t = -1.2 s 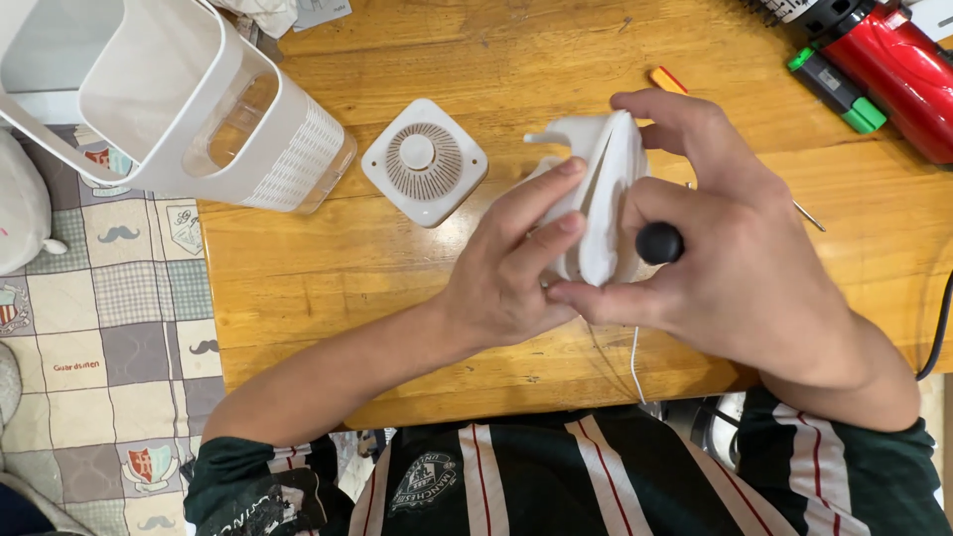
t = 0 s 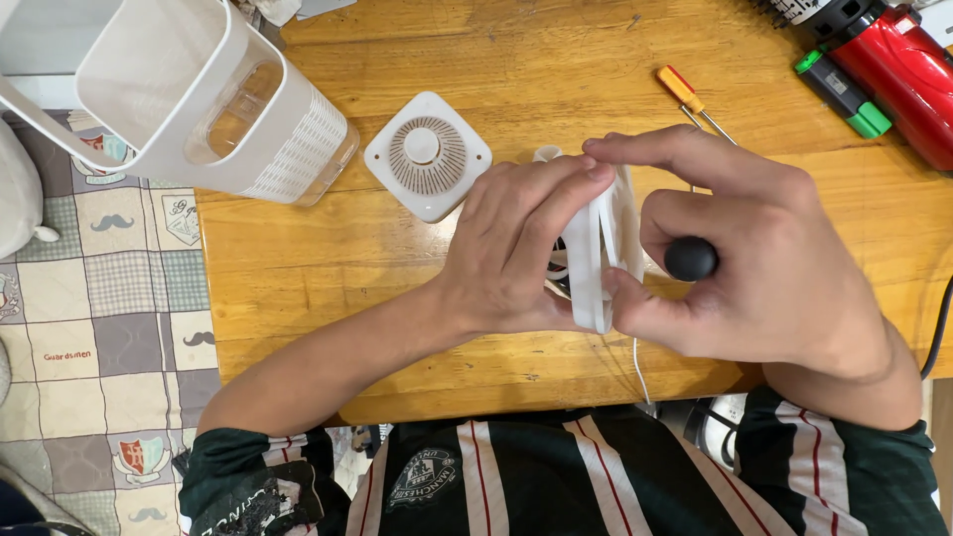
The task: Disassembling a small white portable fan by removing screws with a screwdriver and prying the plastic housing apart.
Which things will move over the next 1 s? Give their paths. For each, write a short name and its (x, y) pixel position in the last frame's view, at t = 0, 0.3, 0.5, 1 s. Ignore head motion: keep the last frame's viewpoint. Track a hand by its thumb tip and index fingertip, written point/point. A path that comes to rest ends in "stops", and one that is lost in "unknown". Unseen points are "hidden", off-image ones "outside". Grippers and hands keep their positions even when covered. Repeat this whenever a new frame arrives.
black-handled screwdriver: (689, 258) (670, 272) (680, 271) (658, 260)
left hand: (633, 287)/(598, 172) (618, 270)/(601, 183) (619, 284)/(601, 199) (622, 276)/(588, 191)
right hand: (611, 264)/(684, 273) (610, 248)/(673, 284) (616, 223)/(665, 270) (618, 196)/(655, 237)

